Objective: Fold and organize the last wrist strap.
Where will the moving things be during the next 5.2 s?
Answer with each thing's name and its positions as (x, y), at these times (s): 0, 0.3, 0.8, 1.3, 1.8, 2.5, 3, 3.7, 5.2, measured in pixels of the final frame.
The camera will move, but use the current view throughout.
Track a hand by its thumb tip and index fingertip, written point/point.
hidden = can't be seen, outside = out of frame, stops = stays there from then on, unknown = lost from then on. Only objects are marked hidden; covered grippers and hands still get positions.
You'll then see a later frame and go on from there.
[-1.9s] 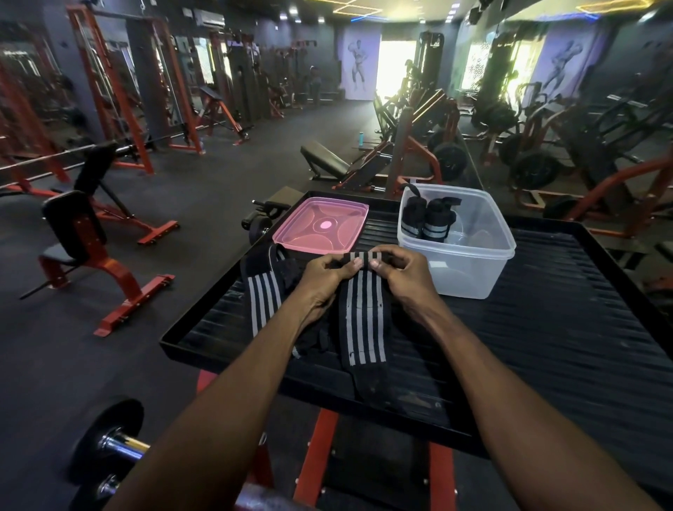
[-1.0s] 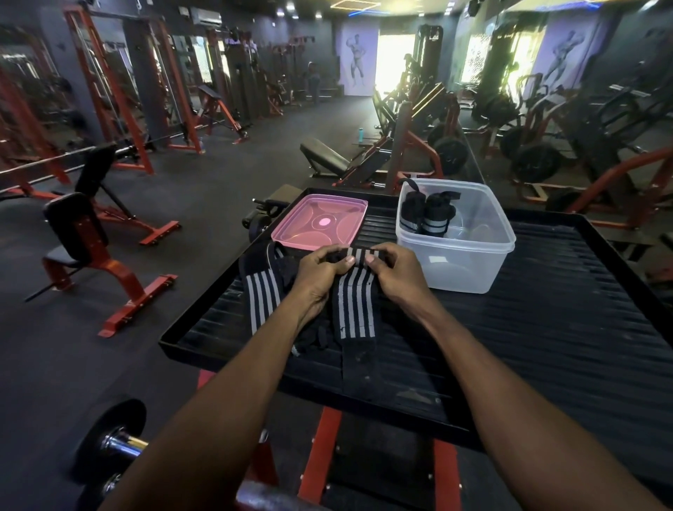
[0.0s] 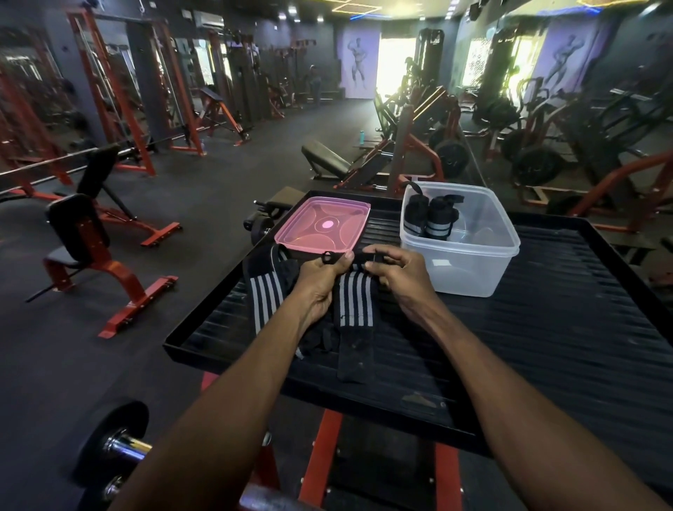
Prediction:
black wrist strap with grey stripes: (356, 295) (358, 289) (360, 285) (362, 275) (359, 274) (364, 276) (374, 268) (366, 254) (369, 268)
black wrist strap with grey stripes: (267, 293) (267, 293) (267, 293) (267, 293) (267, 293) (267, 293) (267, 293) (267, 293) (280, 324)
left hand: (354, 258)/(354, 259) (355, 259)/(355, 257) (358, 265)/(357, 259) (359, 269)/(349, 258) (362, 274)/(359, 262) (367, 278)/(363, 267) (369, 270)/(368, 273) (362, 273)/(364, 239) (306, 287)/(307, 269)
right hand: (367, 263)/(364, 254) (371, 263)/(369, 251) (371, 259)/(367, 259) (372, 264)/(368, 264) (372, 262)/(362, 260) (369, 271)/(363, 270) (374, 272)/(371, 258) (367, 262)/(373, 247) (360, 290)/(379, 250)

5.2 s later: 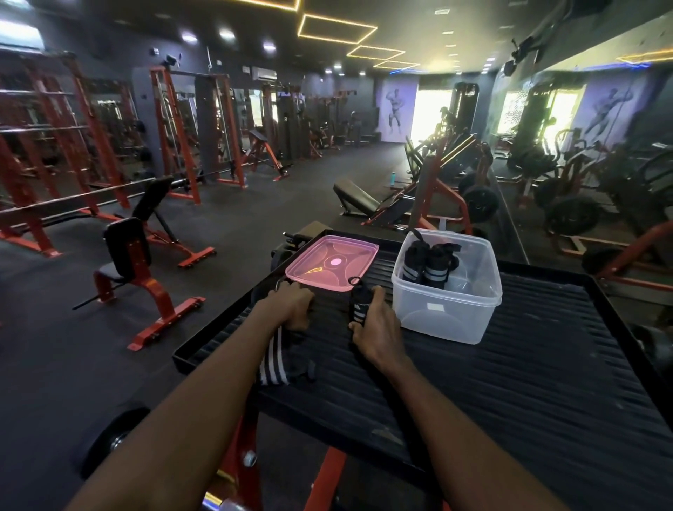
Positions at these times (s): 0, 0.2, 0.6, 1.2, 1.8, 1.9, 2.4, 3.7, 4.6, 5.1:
black wrist strap with grey stripes: (361, 306) (356, 310) (339, 329) (353, 312) (362, 319) (364, 320) (372, 326) stops
black wrist strap with grey stripes: (276, 350) (275, 353) (276, 352) (276, 356) (308, 343) (314, 345) (320, 330) (400, 350) (391, 384) (421, 389)
left hand: (303, 319)/(307, 301) (306, 309)/(313, 299) (304, 307)/(308, 302) (304, 304)/(311, 307) (326, 284)/(330, 278) (334, 284)/(335, 280) (338, 320)/(332, 278) (367, 326)/(363, 328) (422, 276)/(422, 286) (422, 281)/(422, 272)
right hand: (352, 326)/(372, 290) (348, 324)/(376, 288) (328, 331)/(343, 317) (362, 321)/(359, 313) (328, 304)/(330, 282) (327, 305)/(330, 284) (372, 284)/(369, 289) (397, 334)/(390, 335) (412, 305)/(392, 300) (430, 307)/(417, 304)

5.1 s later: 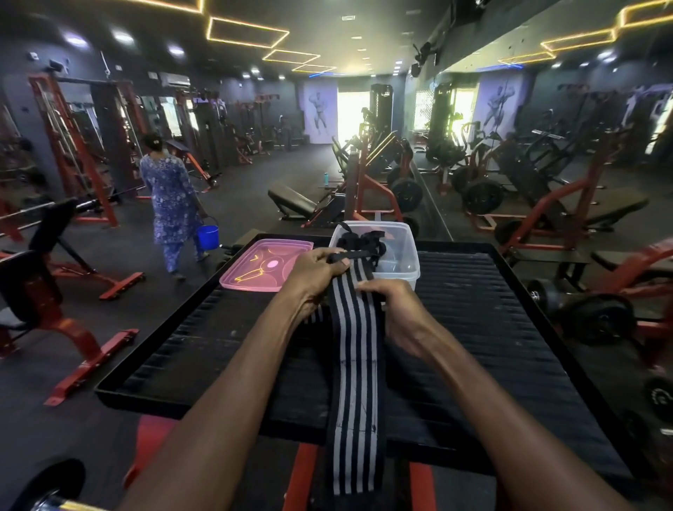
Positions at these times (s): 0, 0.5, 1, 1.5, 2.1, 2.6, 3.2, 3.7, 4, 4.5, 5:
black wrist strap with grey stripes: (357, 363) (362, 367) (361, 372) (361, 379) (360, 379) (364, 380) (360, 384) (359, 383) (363, 383) (362, 380) (369, 371)
left hand: (349, 267)/(349, 258) (358, 281)/(361, 271) (354, 281)/(355, 275) (360, 287)/(360, 282) (364, 290)/(366, 283) (365, 299)/(368, 287) (360, 299)/(362, 299) (361, 303)/(363, 300) (363, 303)/(366, 304) (361, 298)/(364, 308) (361, 306)/(363, 310)
right hand: (356, 288)/(345, 288) (369, 268)/(369, 269) (366, 282)/(366, 277) (371, 287)/(371, 285) (376, 286)/(375, 289) (375, 295)/(375, 295) (369, 300)/(369, 298) (369, 304)/(369, 300) (369, 303)/(368, 305) (368, 308)/(366, 305) (371, 313)/(369, 301)

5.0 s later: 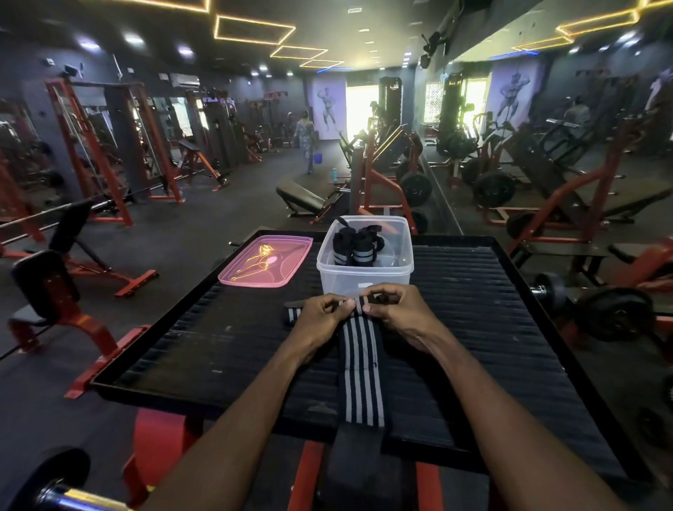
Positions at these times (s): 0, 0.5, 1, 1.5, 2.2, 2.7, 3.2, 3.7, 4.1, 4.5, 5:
black wrist strap with grey stripes: (361, 367) (355, 360) (351, 353) (352, 345) (357, 328) (350, 327) (348, 314) (350, 305) (353, 305) (357, 310) (356, 295)
left hand: (353, 302)/(356, 305) (349, 302)/(353, 301) (345, 300)/(353, 300) (350, 304)/(355, 296) (354, 310)/(357, 294) (356, 305)/(359, 305) (355, 306)/(364, 306) (354, 313)/(353, 294) (354, 312)/(351, 295) (354, 303)/(357, 301) (354, 305)/(351, 288)

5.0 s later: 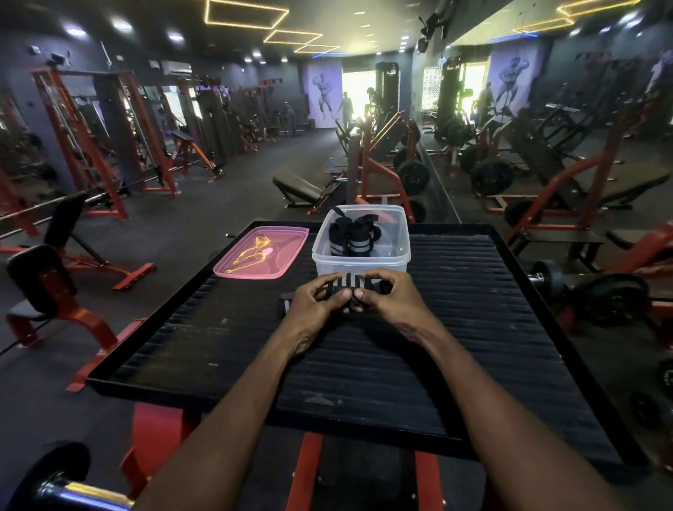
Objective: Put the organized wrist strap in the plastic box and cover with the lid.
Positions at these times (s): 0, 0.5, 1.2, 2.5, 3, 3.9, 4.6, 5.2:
black wrist strap with grey stripes: (286, 305) (286, 305) (286, 305) (298, 221) (347, 232) (348, 252) stops
black wrist strap with grey stripes: (352, 286) (347, 264) (330, 245) (332, 251) stops
left hand: (350, 296)/(347, 278) (344, 276)/(334, 252) (305, 269)/(307, 267) (313, 206)/(312, 200) (309, 219)/(316, 220) (315, 235)/(322, 234) (289, 272)/(284, 269) (288, 258)/(286, 261)
right hand: (355, 294)/(360, 279) (342, 262)/(351, 255) (332, 251)/(339, 238) (318, 214)/(309, 209) (352, 226)/(360, 222) (346, 257)/(355, 247) (331, 210)/(330, 214) (330, 212)/(332, 204)

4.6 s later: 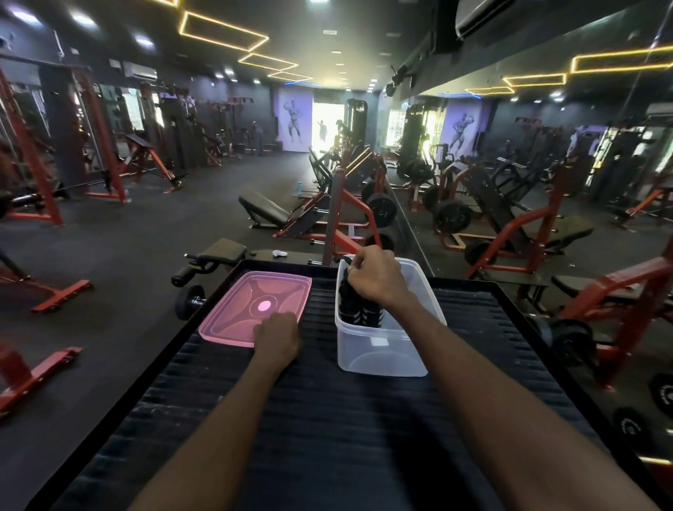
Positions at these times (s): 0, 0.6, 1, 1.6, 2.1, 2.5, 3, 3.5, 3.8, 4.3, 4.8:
pink plastic lid: (259, 307) (259, 301) (261, 293) (275, 283) (315, 237) (340, 225) (378, 283) (387, 290) stops
left hand: (295, 331)/(288, 327) (299, 318)/(295, 320) (301, 312)/(299, 317) (302, 299)/(302, 302) (286, 233)/(283, 234) (294, 221)/(301, 223) (336, 280)/(324, 281) (342, 284)/(333, 283) (352, 284)/(339, 276) (361, 282)/(346, 278) (363, 282)/(346, 279)
right hand: (356, 269)/(353, 273) (346, 266)/(345, 255) (343, 264)/(339, 256) (353, 269)/(353, 274) (346, 233)/(350, 243) (354, 221)/(367, 224) (386, 266)/(403, 268) (388, 278)/(410, 272) (389, 278)/(409, 276) (392, 279)/(418, 266) (394, 281)/(420, 269)

